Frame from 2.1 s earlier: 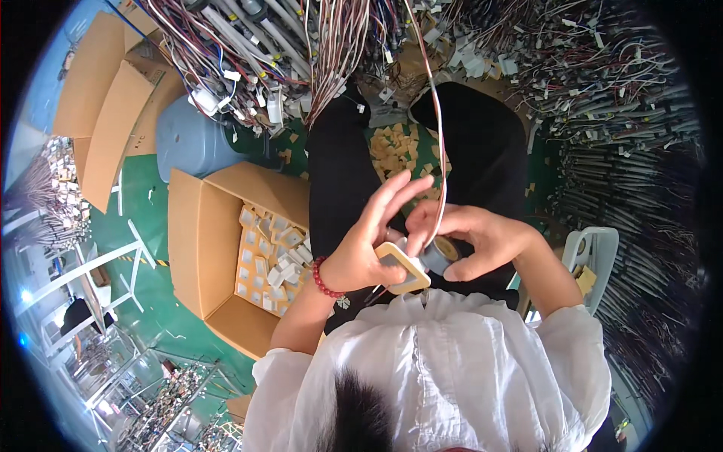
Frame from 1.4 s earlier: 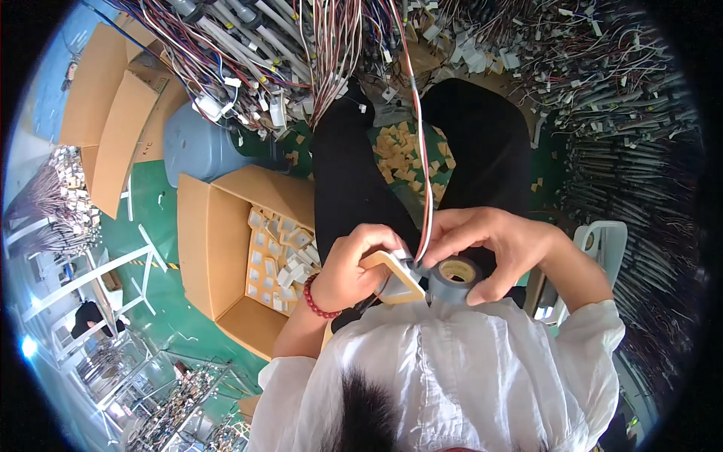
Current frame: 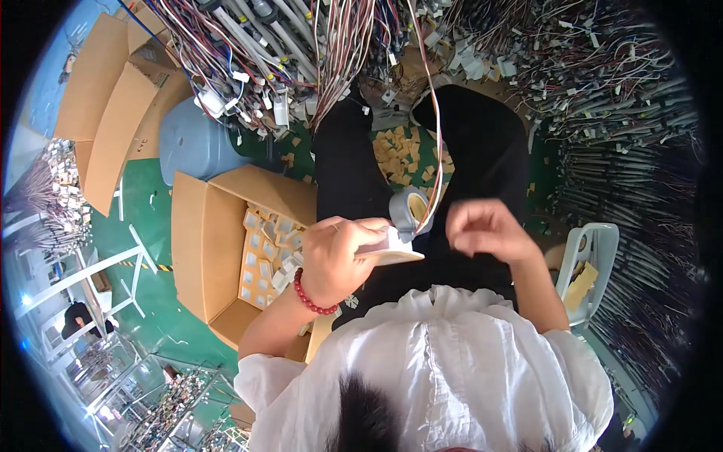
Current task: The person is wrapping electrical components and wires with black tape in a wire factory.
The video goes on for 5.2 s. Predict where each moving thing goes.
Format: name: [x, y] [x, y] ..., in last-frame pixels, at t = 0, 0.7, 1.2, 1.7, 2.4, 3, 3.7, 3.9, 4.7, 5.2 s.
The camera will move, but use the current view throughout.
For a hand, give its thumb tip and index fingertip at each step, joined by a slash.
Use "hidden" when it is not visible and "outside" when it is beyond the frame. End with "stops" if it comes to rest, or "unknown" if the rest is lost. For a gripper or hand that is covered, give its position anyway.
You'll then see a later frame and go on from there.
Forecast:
roll of dark gray tape: [411, 210] [442, 268] [409, 207] [424, 242] [425, 239] hidden hidden hidden [519, 190] [519, 190]
white plastic housing with yellow rim: [392, 247] [387, 253] [387, 241] [386, 267] [383, 279] [378, 274] [359, 211] [430, 201] hidden hidden
red and white wire lead: [438, 147] [432, 158] [431, 149] [432, 153] [424, 159] [420, 154] [362, 113] [437, 88] hidden hidden
left hand: [379, 241]/[373, 235] [376, 238]/[368, 245] [375, 235]/[369, 240] [372, 252]/[368, 243] [385, 264]/[388, 250] [387, 266]/[390, 250] [357, 196]/[354, 178] [426, 200]/[420, 166] [370, 133]/[368, 120] [335, 147]/[329, 142]
right hand: [454, 247]/[442, 228] [451, 290]/[417, 252] [440, 227]/[427, 248] [431, 275]/[397, 233] [422, 268]/[398, 241] [411, 254]/[382, 233] [518, 217]/[514, 215] [519, 194]/[517, 184] [371, 66]/[370, 60] [390, 70]/[384, 73]

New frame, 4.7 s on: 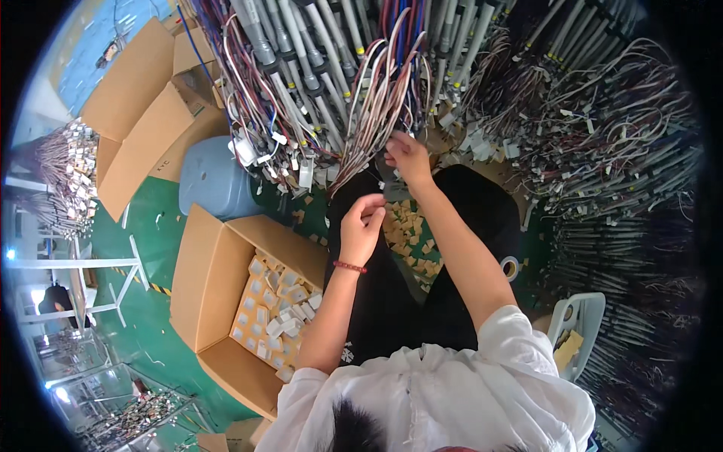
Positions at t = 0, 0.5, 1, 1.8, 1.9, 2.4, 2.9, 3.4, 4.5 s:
white plastic housing with yellow rim: hidden hidden hidden [350, 314] [353, 306] [367, 322] [369, 325] [383, 319] [403, 290]
red and white wire lead: hidden [378, 183] [413, 231] [393, 234] [419, 230] [476, 240] [465, 245] [457, 231] [403, 208]
left hand: [379, 210]/[378, 198] [347, 221]/[343, 216] [348, 295]/[360, 296] [330, 301]/[331, 287] [350, 299]/[328, 266] [373, 316]/[355, 300] [389, 319]/[359, 296] [394, 314]/[378, 286] [383, 271]/[403, 270]
right hand: [386, 148]/[385, 141] [403, 158]/[397, 160] [368, 263]/[362, 272] [353, 290]/[361, 273] [369, 292]/[380, 277] [393, 313]/[403, 302] [393, 332]/[397, 328] [402, 317]/[403, 305] [412, 292]/[414, 280]

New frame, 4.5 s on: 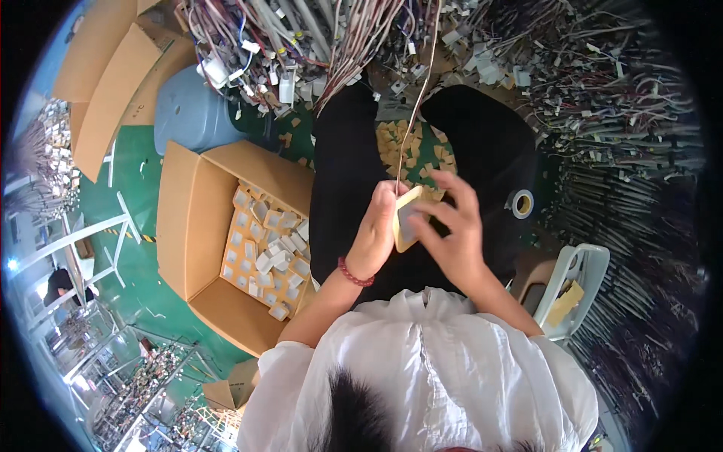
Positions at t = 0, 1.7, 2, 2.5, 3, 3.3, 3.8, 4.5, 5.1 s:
white plastic housing with yellow rim: [408, 217] [410, 189] [411, 191] [385, 194] [398, 168] [400, 169] [430, 170] [456, 176] [427, 163]
red and white wire lead: [412, 119] [434, 111] [445, 110] [402, 117] [412, 107] [416, 107] [441, 102] [446, 106] [444, 99]
left hand: [386, 193]/[408, 193] [367, 208]/[424, 200] [386, 220]/[420, 201] [373, 250]/[386, 217] [357, 259]/[374, 219] [363, 267]/[376, 222] [370, 223]/[370, 214] [401, 214]/[401, 221] [398, 203]/[407, 200]
right hand: [419, 221]/[422, 205] [407, 211]/[401, 211] [405, 214]/[401, 210] [410, 228]/[389, 218] [394, 217]/[378, 208] [396, 220]/[388, 211] [410, 225]/[411, 215] [481, 228]/[486, 217] [545, 302]/[548, 294]

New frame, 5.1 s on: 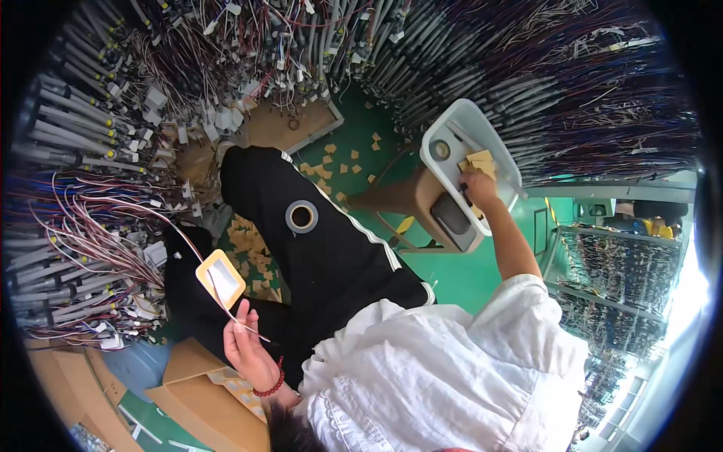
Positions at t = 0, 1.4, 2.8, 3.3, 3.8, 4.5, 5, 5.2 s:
white plastic housing with yellow rim: [221, 279] [221, 277] [216, 287] [217, 286] [216, 288] [213, 272] [216, 265] [196, 292]
red and white wire lead: [181, 234] [181, 233] [171, 244] [174, 244] [174, 246] [171, 238] [175, 234] [162, 253]
dark gray adhesive foam pad: hidden hidden [251, 332] [252, 331] [252, 330] [242, 311] [246, 306] [241, 278]
left hand: [234, 325]/[241, 312] [235, 324]/[242, 315] [241, 338]/[246, 328] [245, 335]/[246, 329] [246, 335]/[247, 331] [240, 326]/[245, 316] [245, 323]/[254, 315] [240, 329]/[247, 319]
right hand: [469, 191]/[464, 183] [457, 175]/[456, 172] [251, 327]/[251, 327] [256, 330]/[254, 327] [255, 328]/[254, 326] [256, 291]/[254, 293] [254, 306]/[248, 298] [247, 275]/[246, 276]

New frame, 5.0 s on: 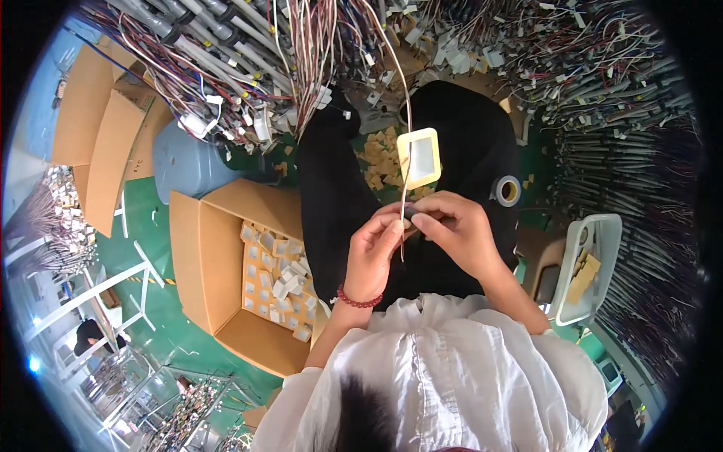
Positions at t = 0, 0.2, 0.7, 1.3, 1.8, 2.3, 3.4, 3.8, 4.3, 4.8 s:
white plastic housing with yellow rim: [419, 157] [380, 160] [401, 157] [411, 162] [423, 164] [408, 173] [400, 256] [397, 255] [397, 240] [403, 237]
red and white wire lead: [408, 99] [384, 101] [399, 104] [408, 102] [417, 105] [400, 97] [431, 133] [439, 137] [429, 121] [416, 121]
dark gray adhesive foam pad: [411, 211] [425, 186] [396, 205] [413, 220] [414, 227] [418, 209] [398, 240] hidden hidden hidden
left hand: [395, 223]/[408, 224] [391, 225]/[405, 222] [393, 223]/[402, 221] [405, 238]/[417, 242] [409, 241]/[415, 240] [398, 160]/[401, 126] [405, 259]/[365, 197] [403, 257]/[369, 188] [392, 247]/[363, 180] [380, 216]/[401, 203]
right hand: [424, 219]/[421, 207] [435, 189]/[430, 189] [412, 202]/[405, 203] [434, 207]/[401, 211] [416, 227]/[407, 221] [426, 211]/[413, 214] [402, 235]/[393, 228] [403, 243]/[397, 230] [497, 196]/[491, 176] [504, 209]/[504, 171]

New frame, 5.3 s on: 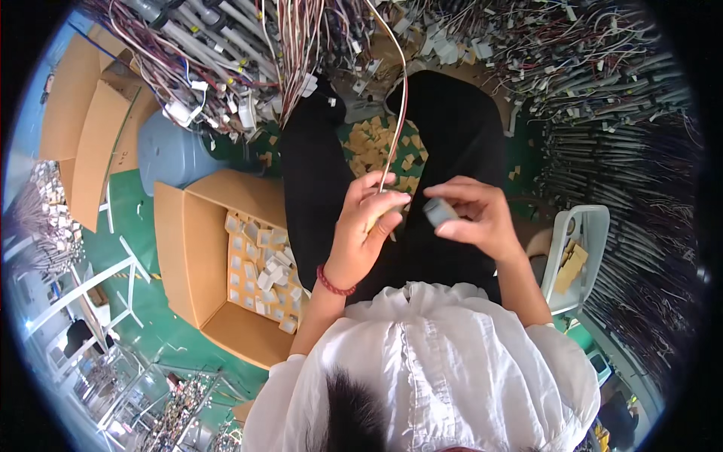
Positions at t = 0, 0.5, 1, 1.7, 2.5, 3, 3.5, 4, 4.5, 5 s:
roll of dark gray tape: [441, 214] [424, 230] [415, 223] [425, 232] [437, 248] [406, 213] [390, 199] [411, 247] [359, 193] [394, 226]
white plastic housing with yellow rim: [382, 219] [374, 221] [386, 255] [384, 251] [379, 251] [378, 225] [360, 241] [351, 248] [361, 235] [360, 254]
red and white wire lead: [402, 113] [402, 108] [418, 126] [429, 136] [421, 138] [418, 120] [419, 127] [412, 127] [401, 128] [405, 131]
left hand: [401, 220]/[397, 197] [396, 223]/[394, 215] [392, 261]/[351, 153] [392, 252]/[384, 170] [374, 246]/[371, 219] [371, 231]/[364, 229] [352, 236]/[332, 238] [360, 234]/[338, 235] [352, 235]/[342, 242] [353, 244]/[336, 250]
right hand: [437, 234]/[431, 195] [417, 260]/[412, 211] [417, 256]/[392, 208] [428, 265]/[391, 228] [447, 276]/[405, 238] [426, 178]/[401, 219] [429, 235]/[416, 193] [421, 281]/[392, 235] [426, 178]/[385, 226] [402, 258]/[373, 213]

